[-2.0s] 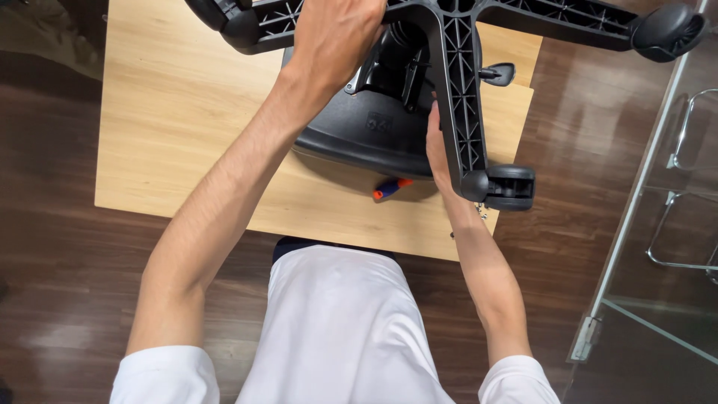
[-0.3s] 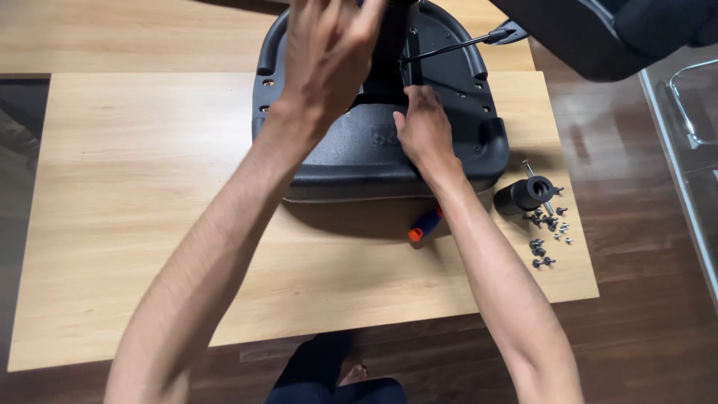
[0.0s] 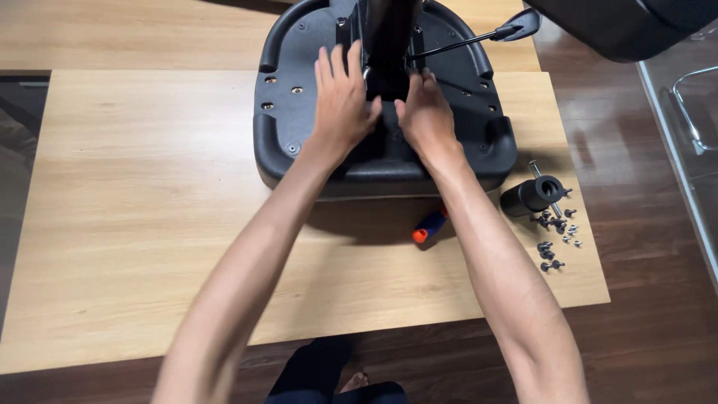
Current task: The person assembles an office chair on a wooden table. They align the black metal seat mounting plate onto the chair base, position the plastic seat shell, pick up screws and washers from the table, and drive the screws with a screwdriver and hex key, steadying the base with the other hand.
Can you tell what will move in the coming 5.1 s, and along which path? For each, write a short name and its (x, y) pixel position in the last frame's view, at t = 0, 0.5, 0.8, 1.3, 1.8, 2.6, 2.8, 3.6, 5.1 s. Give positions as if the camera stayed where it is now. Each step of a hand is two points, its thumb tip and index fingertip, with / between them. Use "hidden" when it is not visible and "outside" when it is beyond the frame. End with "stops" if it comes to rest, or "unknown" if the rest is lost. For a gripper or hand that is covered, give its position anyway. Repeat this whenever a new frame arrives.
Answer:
black five-star chair base with casters and mounting plate: (388, 39) (386, 46) (387, 48) (387, 52) (384, 58) (384, 64) (383, 64) (389, 62) (464, 39)
orange and blue screwdriver: (434, 221) (434, 221) (434, 221) (434, 221) (434, 221) (434, 221) (434, 221) (434, 221) (484, 255)
left hand: (375, 91)/(354, 41) (351, 90)/(348, 63) (352, 93)/(347, 65) (354, 95)/(348, 68) (354, 93)/(346, 67) (362, 98)/(350, 73) (360, 99)/(350, 74) (358, 105)/(354, 79) (481, 292)/(471, 269)
right hand: (399, 100)/(414, 73) (417, 103)/(415, 77) (417, 107)/(416, 77) (418, 109)/(413, 78) (419, 106)/(413, 74) (419, 108)/(415, 78) (419, 109)/(413, 81) (498, 174)/(483, 161) (497, 258)/(487, 256)

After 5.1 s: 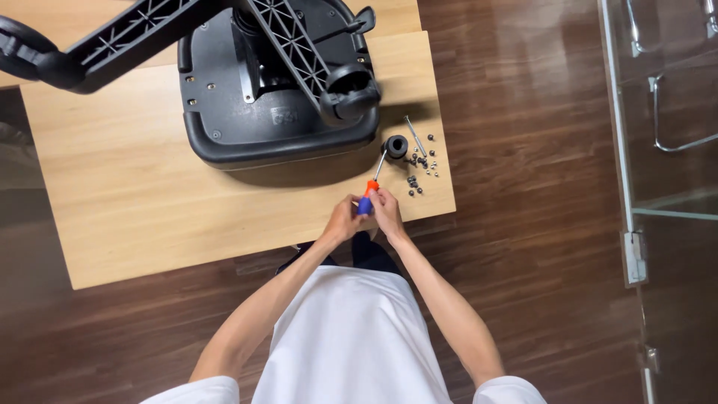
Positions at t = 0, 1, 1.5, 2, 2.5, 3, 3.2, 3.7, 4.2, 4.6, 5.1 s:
orange and blue screwdriver: (371, 189) (432, 188) (426, 186) (440, 167) (389, 170) (360, 180) (367, 176) (432, 143) (426, 115) (432, 72) (416, 20)
small black screw: hidden hidden hidden (420, 175) (344, 155) (314, 139) (326, 135) (394, 106) (388, 81) (387, 43) outside
left hand: (365, 214)/(360, 200) (397, 203)/(394, 197) (399, 204)/(395, 199) (422, 177)/(418, 171) (344, 160)/(344, 154) (313, 145)/(322, 138) (324, 140)/(334, 135) (393, 115)/(398, 108) (390, 88)/(393, 79) (390, 49)/(392, 41) (376, 2)/outside
right hand: (371, 192)/(369, 190) (423, 193)/(429, 187) (420, 190)/(423, 186) (427, 172)/(423, 173) (380, 178)/(386, 169) (350, 189)/(358, 180) (360, 183)/(368, 176) (435, 151)/(441, 140) (434, 118)/(429, 114) (438, 71)/(435, 70) (422, 23)/(415, 13)

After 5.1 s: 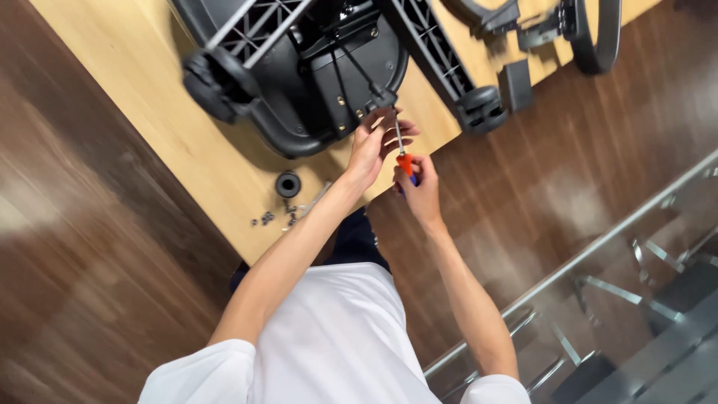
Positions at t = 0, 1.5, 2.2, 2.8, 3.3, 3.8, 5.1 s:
black five-star chair base with casters and mounting plate: (314, 17) outside outside outside outside outside outside
orange and blue screwdriver: (405, 163) (432, 60) (413, 44) (406, 31) hidden hidden (397, 1)
small black screw: (395, 110) (407, 15) hidden hidden hidden hidden hidden
left hand: (388, 114)/(398, 112) outside outside outside outside outside outside
right hand: (397, 169)/(404, 159) (427, 66)/(428, 53) (410, 51)/(411, 40) (405, 40)/(405, 28) (388, 31)/(392, 21) (384, 14)/(378, 10) (393, 15)/outside

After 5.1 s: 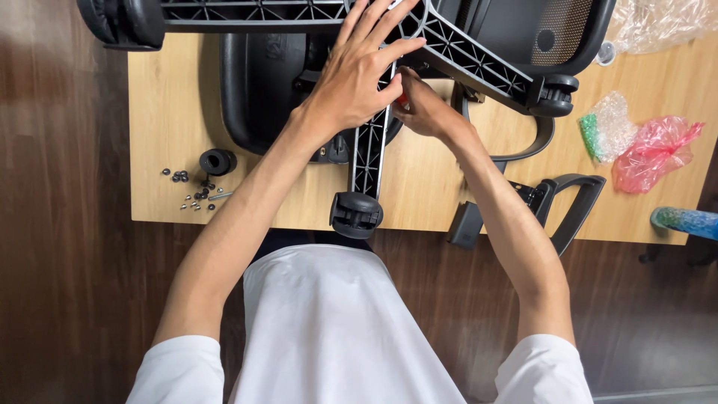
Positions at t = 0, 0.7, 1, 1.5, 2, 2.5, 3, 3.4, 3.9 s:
right hand: (392, 107)/(395, 86) (397, 95)/(407, 73) (393, 97)/(400, 73) (394, 103)/(405, 76) (395, 100)/(413, 69) (403, 88)/(419, 77) (397, 94)/(413, 69) (397, 96)/(411, 68) (393, 99)/(401, 70)

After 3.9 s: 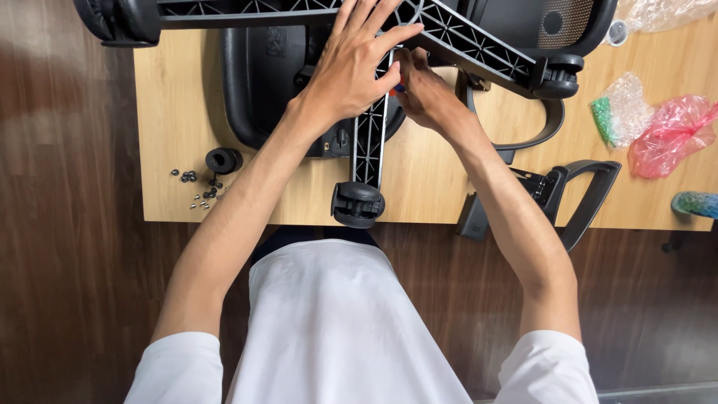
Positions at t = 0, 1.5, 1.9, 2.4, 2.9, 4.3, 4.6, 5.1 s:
black five-star chair base with casters and mounting plate: (383, 9) (384, 7) (383, 7) (384, 5) (385, 6) (360, 92) stops
orange and blue screwdriver: (398, 89) (400, 84) (401, 81) (404, 82) (399, 92) (294, 201) (264, 205) (269, 208)
left hand: (397, 61)/(417, 26) (399, 64)/(418, 28) (399, 63)/(418, 28) (398, 62)/(417, 28) (399, 60)/(418, 26) (179, 192)/(183, 185) (192, 209)/(193, 201) (236, 217)/(237, 209)
right hand: (394, 89)/(401, 59) (397, 86)/(413, 54) (395, 85)/(411, 55) (395, 90)/(406, 63) (397, 97)/(402, 66) (302, 217)/(297, 207) (263, 220)/(270, 211) (266, 221)/(275, 214)

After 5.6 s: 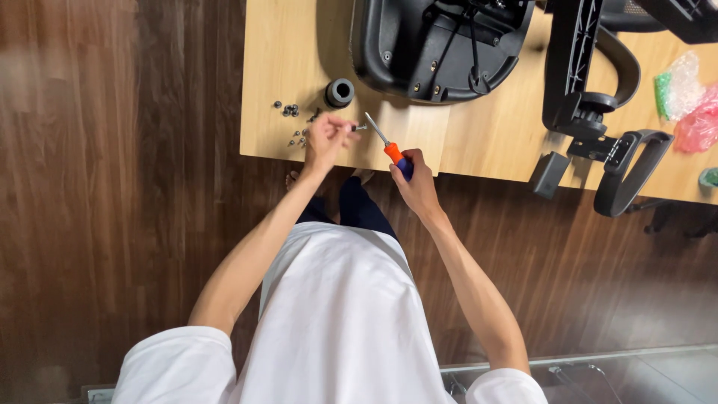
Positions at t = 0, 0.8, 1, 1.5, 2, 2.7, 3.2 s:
orange and blue screwdriver: (393, 151) (404, 131) (410, 120) (395, 107) (340, 106) (348, 109) (360, 100)
small black screw: (353, 128) (379, 81) (390, 66) (382, 52) (355, 45) (386, 48) (402, 70)
left hand: (347, 125)/(346, 126) (373, 71)/(373, 72) (385, 57)/(383, 59) (379, 42)/(377, 44) (360, 32)/(359, 36) (381, 49)/(388, 52) (379, 50)/(399, 32)
right hand: (392, 166)/(403, 156) (401, 146)/(415, 137) (406, 136)/(420, 129) (386, 125)/(402, 119) (326, 117)/(344, 119) (332, 112)/(344, 111) (343, 101)/(354, 97)

